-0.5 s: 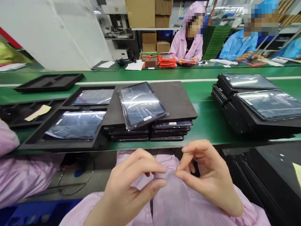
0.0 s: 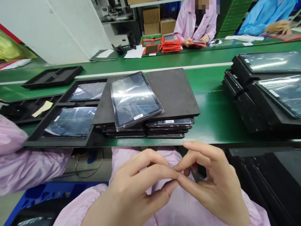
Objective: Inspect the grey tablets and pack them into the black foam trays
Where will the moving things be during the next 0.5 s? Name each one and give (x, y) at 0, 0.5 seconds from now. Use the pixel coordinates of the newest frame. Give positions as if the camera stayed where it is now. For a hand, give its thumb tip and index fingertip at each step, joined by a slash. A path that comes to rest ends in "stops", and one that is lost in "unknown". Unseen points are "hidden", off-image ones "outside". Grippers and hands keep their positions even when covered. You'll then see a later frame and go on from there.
left hand: (168, 169)/(177, 176) (165, 170)/(172, 179)
right hand: (175, 166)/(181, 145) (172, 167)/(171, 135)

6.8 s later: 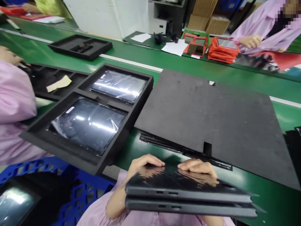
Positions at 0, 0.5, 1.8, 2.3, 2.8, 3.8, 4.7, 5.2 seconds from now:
grey tablet with protective film: (183, 184) (191, 179) (164, 171) (166, 171) (166, 172) (163, 171) (163, 161) (169, 176)
grey tablet with protective film: (183, 208) (191, 201) (163, 182) (166, 183) (165, 185) (159, 181) (161, 168) (167, 189)
left hand: (157, 168)/(160, 167) (146, 164)/(156, 167) unknown
right hand: (203, 178)/(192, 171) (202, 176)/(191, 171) (202, 178)/(197, 170) (216, 183)/(209, 176) (221, 183)/(210, 178) (168, 178)/(176, 166) (154, 165)/(168, 161) (177, 178)/(186, 175)

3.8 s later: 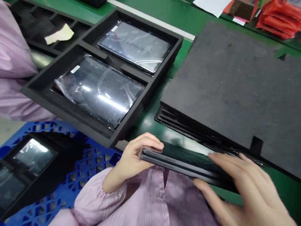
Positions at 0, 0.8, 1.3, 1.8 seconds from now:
grey tablet with protective film: (193, 163) (186, 149) (199, 169) (273, 222)
grey tablet with protective film: (188, 172) (183, 156) (196, 183) outside
left hand: (163, 160)/(163, 149) (150, 143)/(157, 138) (154, 151)/(157, 150) (202, 190)/(198, 176)
right hand: (199, 171)/(208, 160) (182, 153)/(197, 152) (219, 177)/(224, 174) outside/(269, 205)

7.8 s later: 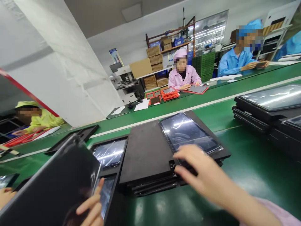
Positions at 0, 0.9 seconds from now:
grey tablet with protective film: (188, 135) (195, 138)
grey tablet with protective film: (54, 188) (152, 142)
left hand: (90, 198)/(95, 178) (149, 132)/(141, 128)
right hand: (176, 166)/(171, 160) (210, 134)/(206, 137)

